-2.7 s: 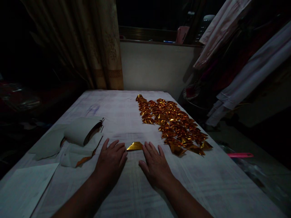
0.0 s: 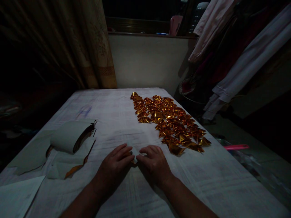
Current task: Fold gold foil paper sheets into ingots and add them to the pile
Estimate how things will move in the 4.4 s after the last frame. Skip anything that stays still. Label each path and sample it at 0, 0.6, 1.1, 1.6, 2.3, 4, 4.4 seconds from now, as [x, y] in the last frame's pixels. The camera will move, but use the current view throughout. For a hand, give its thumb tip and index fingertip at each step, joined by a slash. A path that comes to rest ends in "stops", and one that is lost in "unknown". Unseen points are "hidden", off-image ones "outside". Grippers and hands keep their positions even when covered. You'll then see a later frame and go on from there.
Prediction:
gold foil paper sheet: [135, 156] [133, 153] [132, 153] [133, 154] [132, 153] [126, 134] [126, 134]
left hand: [129, 160]/[134, 157] [130, 162]/[135, 157] [129, 161]/[134, 158] [127, 159]/[132, 148] [126, 159]/[131, 150] [121, 139]/[124, 131] [120, 139]/[124, 132]
right hand: [137, 159]/[136, 158] [135, 163]/[135, 165] [135, 163]/[134, 166] [135, 164]/[134, 167] [135, 163]/[132, 164] [138, 95]/[136, 90] [137, 97]/[136, 93]

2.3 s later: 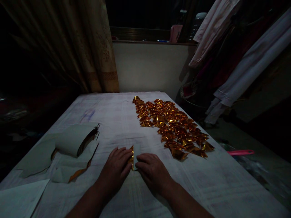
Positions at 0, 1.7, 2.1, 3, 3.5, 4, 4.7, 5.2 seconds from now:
gold foil paper sheet: [135, 157] [128, 137] stops
left hand: [129, 163]/[134, 154] [123, 142]/[127, 135] stops
right hand: [138, 167]/[135, 168] [140, 98]/[138, 94] [139, 101]/[138, 97] [143, 102]/[140, 99] [144, 102]/[141, 100] [143, 106]/[142, 105] [142, 104]/[142, 105] [145, 108]/[144, 107]

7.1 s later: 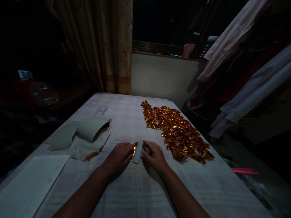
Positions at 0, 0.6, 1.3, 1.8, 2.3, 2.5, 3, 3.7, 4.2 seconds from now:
left hand: [132, 155]/[136, 152] [132, 156]/[137, 148] [131, 153]/[134, 149] [136, 161]/[134, 158] [133, 158]/[134, 156] [130, 162]/[134, 157] [128, 164]/[134, 157] [130, 166]/[135, 159] [128, 166]/[134, 160]
right hand: [143, 152]/[141, 142] [134, 161]/[130, 153] [137, 158]/[136, 158] [139, 160]/[133, 155] [137, 159]/[135, 158] [135, 162]/[134, 162] [136, 157]/[137, 158] [137, 154]/[138, 157] [139, 155]/[138, 156]

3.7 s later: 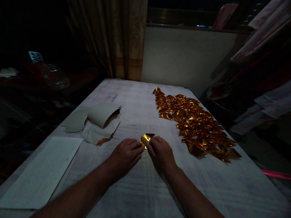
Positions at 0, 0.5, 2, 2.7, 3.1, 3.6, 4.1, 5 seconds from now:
left hand: [141, 155]/[147, 149] [139, 155]/[145, 150] [142, 147]/[142, 149] [140, 152]/[146, 149] [139, 155]/[146, 149] [141, 152]/[143, 151] [148, 146]/[150, 144] [144, 159]/[148, 154]
right hand: [148, 144]/[149, 146] [150, 145]/[149, 146] [148, 146]/[148, 148] [147, 146]/[147, 143] [152, 147]/[150, 147] [161, 143]/[157, 141] [164, 144]/[156, 136] [151, 152]/[149, 150]

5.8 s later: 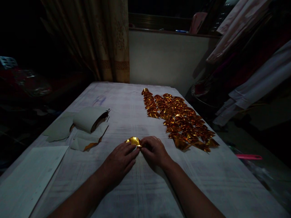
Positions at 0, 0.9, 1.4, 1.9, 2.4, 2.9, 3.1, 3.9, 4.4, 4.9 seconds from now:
left hand: [133, 159]/[141, 150] [133, 161]/[141, 154] [133, 160]/[140, 152] [133, 160]/[141, 152] [134, 160]/[141, 152] [130, 157]/[134, 157] [124, 153]/[128, 149] [127, 151]/[128, 149] stops
right hand: [143, 148]/[141, 147] [141, 147]/[143, 146] [140, 147]/[142, 146] [143, 147]/[142, 146] [141, 148]/[141, 147] [142, 148]/[139, 147] [140, 150]/[137, 150] [136, 155]/[133, 150] [136, 155]/[135, 150] [136, 150]/[134, 149]

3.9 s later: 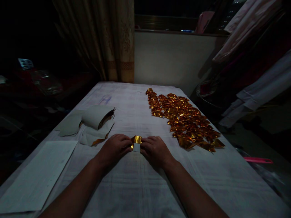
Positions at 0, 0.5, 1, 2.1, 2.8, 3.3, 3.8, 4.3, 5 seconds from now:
gold foil paper sheet: [137, 144] [137, 143] [137, 141] [139, 139] [136, 139] [141, 139] [138, 138] [138, 137] [140, 134]
left hand: [132, 147]/[133, 145] [133, 148]/[132, 147] [132, 147]/[132, 146] [132, 140]/[131, 142] [131, 141]/[136, 137] [138, 149]/[142, 138] [133, 141]/[135, 140] [135, 138]/[134, 139] [136, 136]/[137, 135]
right hand: [140, 151]/[138, 146] [140, 152]/[139, 147] [140, 147]/[138, 146] [145, 139]/[145, 140] [136, 149]/[135, 136] [139, 148]/[140, 136] [140, 145]/[140, 136] [143, 139]/[141, 136] [146, 137]/[143, 136]

